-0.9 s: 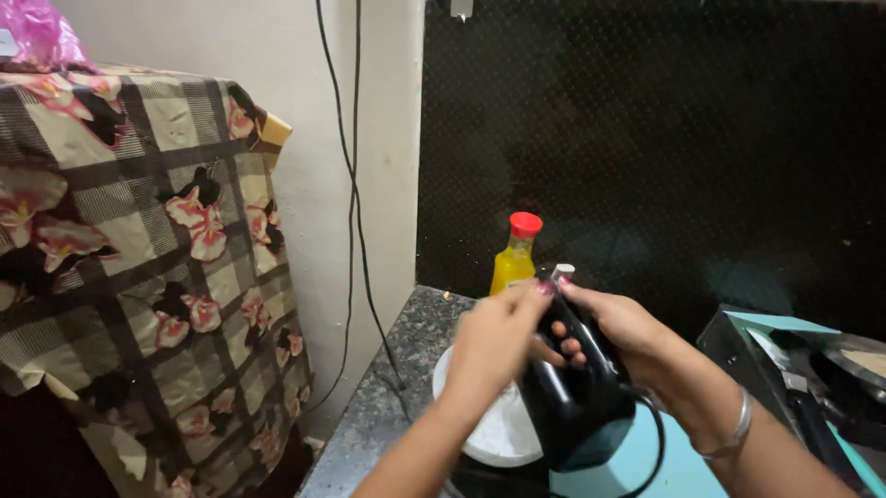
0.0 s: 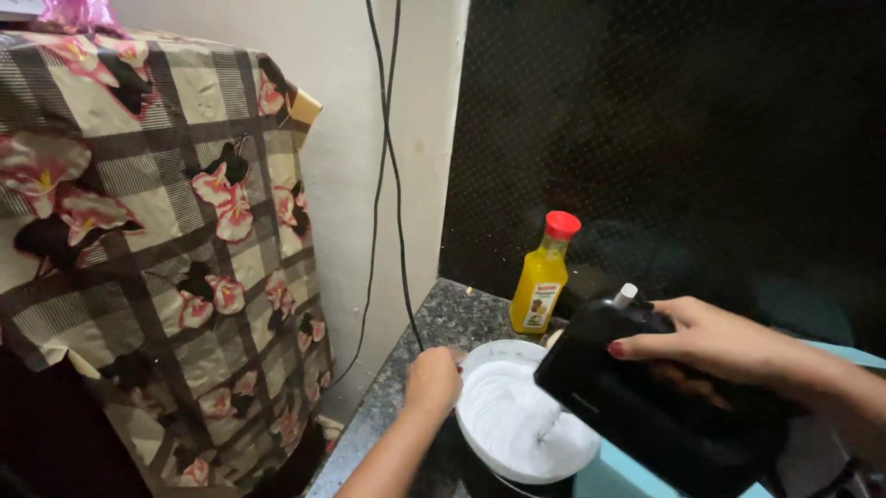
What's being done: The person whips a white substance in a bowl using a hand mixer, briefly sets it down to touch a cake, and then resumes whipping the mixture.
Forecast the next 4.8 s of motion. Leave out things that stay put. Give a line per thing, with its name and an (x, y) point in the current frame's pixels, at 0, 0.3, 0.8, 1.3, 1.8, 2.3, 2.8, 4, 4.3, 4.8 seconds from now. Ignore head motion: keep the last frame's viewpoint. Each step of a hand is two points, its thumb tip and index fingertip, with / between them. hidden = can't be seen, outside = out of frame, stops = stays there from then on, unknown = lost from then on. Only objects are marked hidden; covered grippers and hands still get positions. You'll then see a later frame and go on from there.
black electric hand mixer: (662, 398) (625, 378) (634, 368) (653, 380) (644, 404) (652, 405) (619, 390) (639, 393) (612, 372) (573, 374)
left hand: (453, 368)/(465, 357) (452, 368)/(468, 356) (455, 367)/(466, 358) (455, 370)/(470, 353) (453, 372)/(467, 347) (452, 376)/(468, 347) (452, 380)/(468, 349) (455, 371)/(468, 348) (455, 368)/(472, 346) (453, 362)/(462, 331)
right hand: (600, 340)/(625, 350) (595, 339)/(610, 337) (604, 337)/(611, 323) (618, 344)/(622, 329) (606, 350)/(631, 365) (615, 349)/(649, 365) (581, 332)/(607, 347) (602, 326)/(650, 358) (570, 309)/(591, 326) (524, 320)/(548, 332)

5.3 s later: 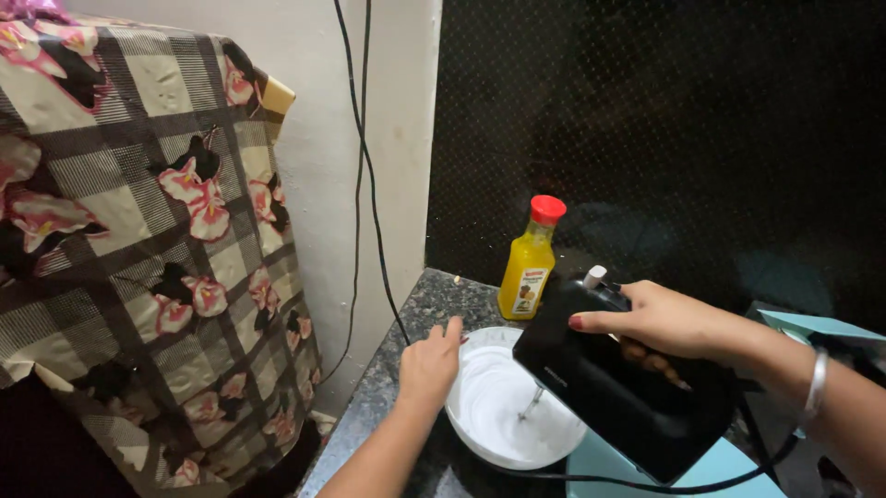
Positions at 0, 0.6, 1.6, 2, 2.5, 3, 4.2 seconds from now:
black electric hand mixer: (623, 379) (610, 348) (627, 380) (635, 377) (597, 347) (606, 366) (623, 365)
right hand: (573, 321)/(610, 343) (571, 287)/(598, 311) (575, 322)/(604, 342) (586, 318)/(615, 337) (557, 291)/(587, 314) (557, 312)/(575, 323) (580, 303)/(624, 333)

